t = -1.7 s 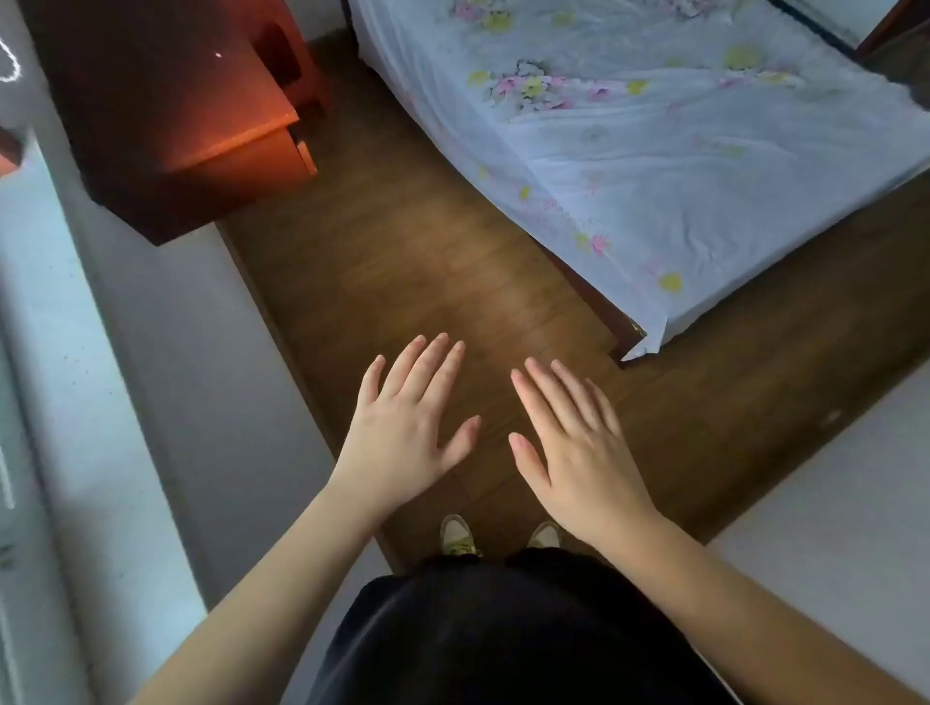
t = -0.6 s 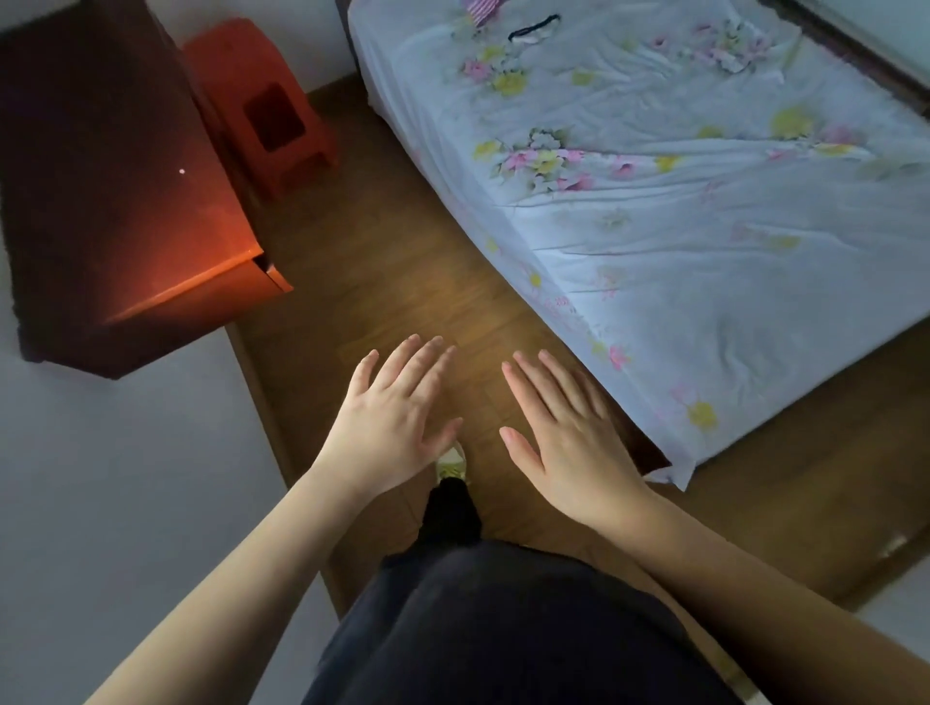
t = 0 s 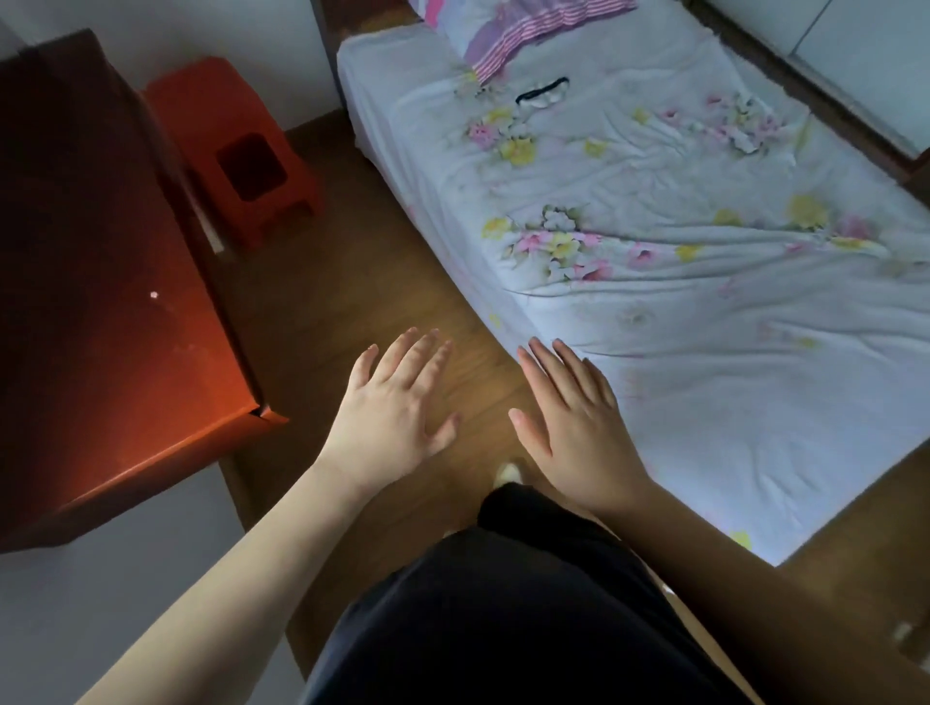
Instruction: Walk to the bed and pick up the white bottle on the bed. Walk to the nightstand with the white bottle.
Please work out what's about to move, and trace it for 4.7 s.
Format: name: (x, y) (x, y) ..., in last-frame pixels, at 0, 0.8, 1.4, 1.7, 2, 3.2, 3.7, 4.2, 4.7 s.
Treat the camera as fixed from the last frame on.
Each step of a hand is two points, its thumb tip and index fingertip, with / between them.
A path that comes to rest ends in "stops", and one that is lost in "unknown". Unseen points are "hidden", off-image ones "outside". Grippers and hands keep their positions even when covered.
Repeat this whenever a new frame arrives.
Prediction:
white eye mask with black strap: (543, 94) (543, 94) (543, 94) (543, 94) (543, 94) (543, 94) (555, 66) outside outside
left hand: (459, 410)/(442, 344) (467, 113)/(454, 72) (401, 5)/outside outside outside (485, 81)/(505, 75) (492, 75)/(508, 73) outside outside
right hand: (516, 406)/(524, 354) (501, 123)/(509, 99) (436, 4)/outside outside outside (535, 110)/(547, 97) (552, 68)/(551, 79) outside outside

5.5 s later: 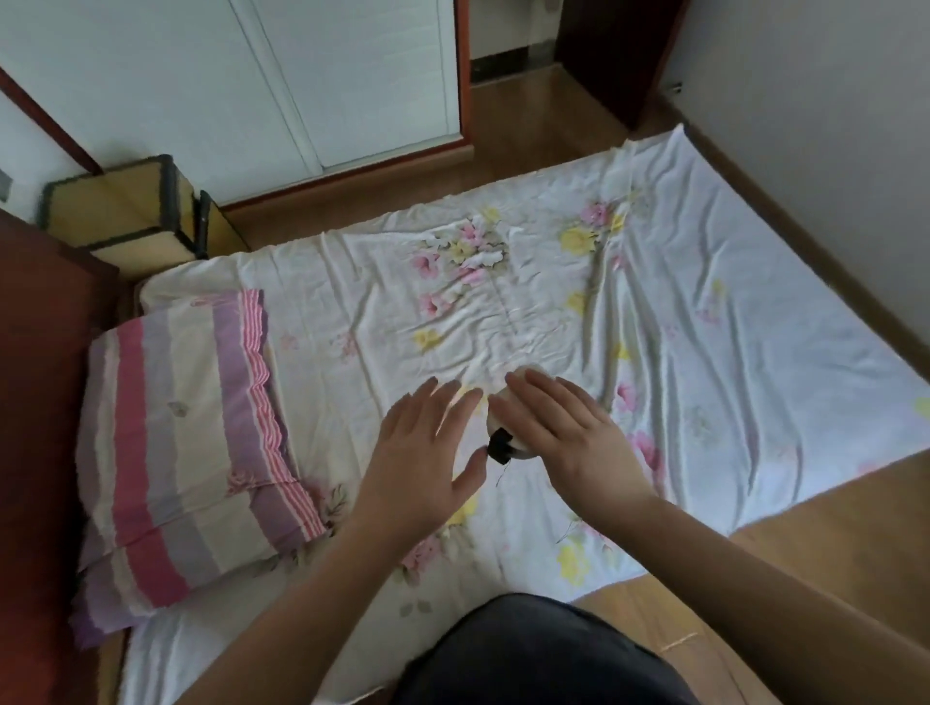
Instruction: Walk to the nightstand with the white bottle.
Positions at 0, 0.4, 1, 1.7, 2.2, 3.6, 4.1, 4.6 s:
white eye mask with black strap: (510, 435) (698, 504) outside outside outside outside outside outside
left hand: (482, 447)/(472, 392) (655, 499)/(656, 441) outside outside outside outside outside outside
right hand: (547, 423)/(502, 390) (736, 530)/(722, 465) outside outside outside outside outside outside

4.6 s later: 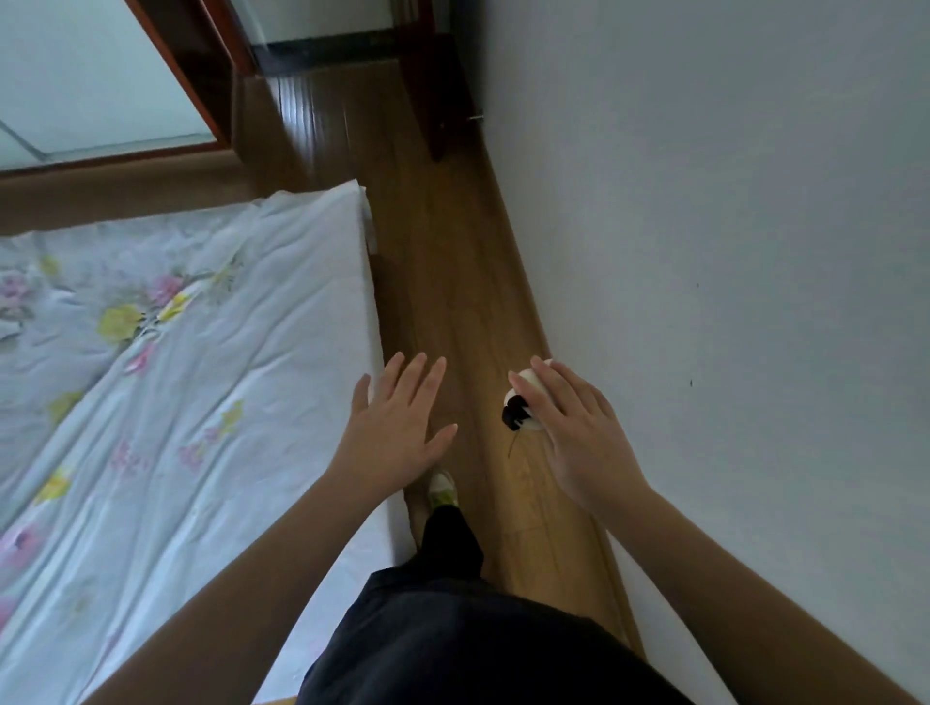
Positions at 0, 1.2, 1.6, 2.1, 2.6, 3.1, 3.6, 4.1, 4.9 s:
white eye mask with black strap: (527, 400) (413, 6) outside outside outside outside outside outside outside
left hand: (457, 417)/(438, 356) (377, 59)/(359, 35) outside outside outside outside outside outside outside
right hand: (544, 434)/(520, 376) (431, 46)/(412, 28) outside outside outside outside outside outside outside

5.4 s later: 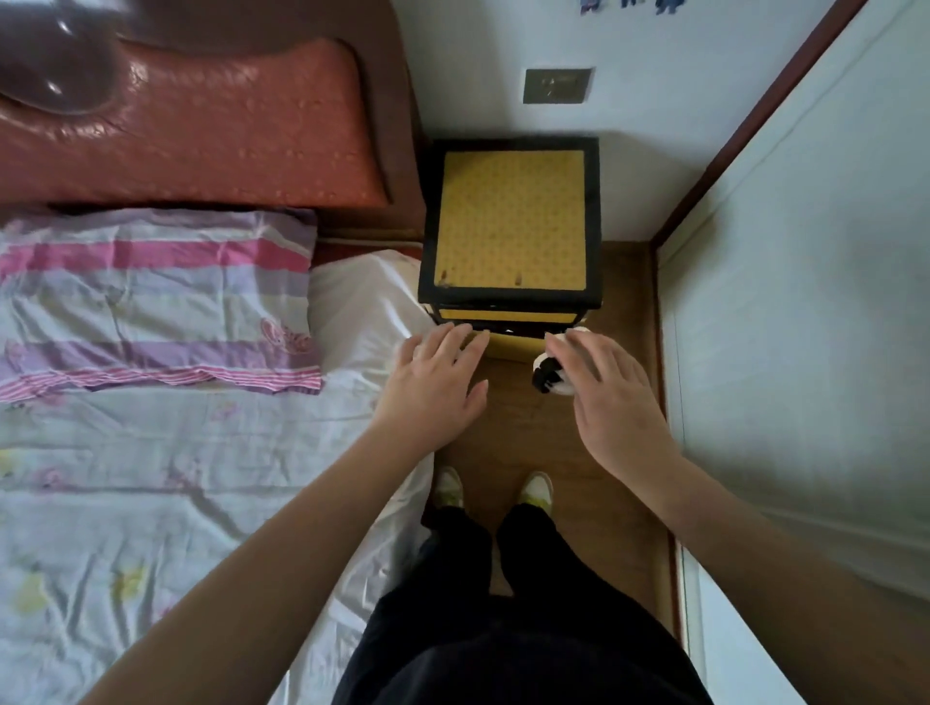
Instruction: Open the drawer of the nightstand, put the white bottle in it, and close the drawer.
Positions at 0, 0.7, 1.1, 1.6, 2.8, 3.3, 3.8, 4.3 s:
white eye mask with black strap: (559, 368) (520, 336) (530, 347) (526, 342) (511, 319) (513, 308) (513, 308) hidden
yellow and black nightstand drawer: (509, 315) (509, 315) (509, 315) (508, 326) (505, 334) (505, 334) (509, 322) (511, 309)
left hand: (484, 378)/(481, 327) (484, 336)/(496, 333) (497, 331)/(502, 328) (497, 356)/(502, 352) (493, 368)/(502, 366) (461, 364)/(477, 365) (446, 333)/(481, 341) (452, 297)/(487, 305)
right hand: (579, 387)/(558, 339) (533, 369)/(529, 333) (542, 375)/(537, 344) (539, 365)/(534, 334) (521, 347)/(520, 329) (529, 370)/(519, 363) (574, 331)/(545, 340) (581, 302)/(545, 310)

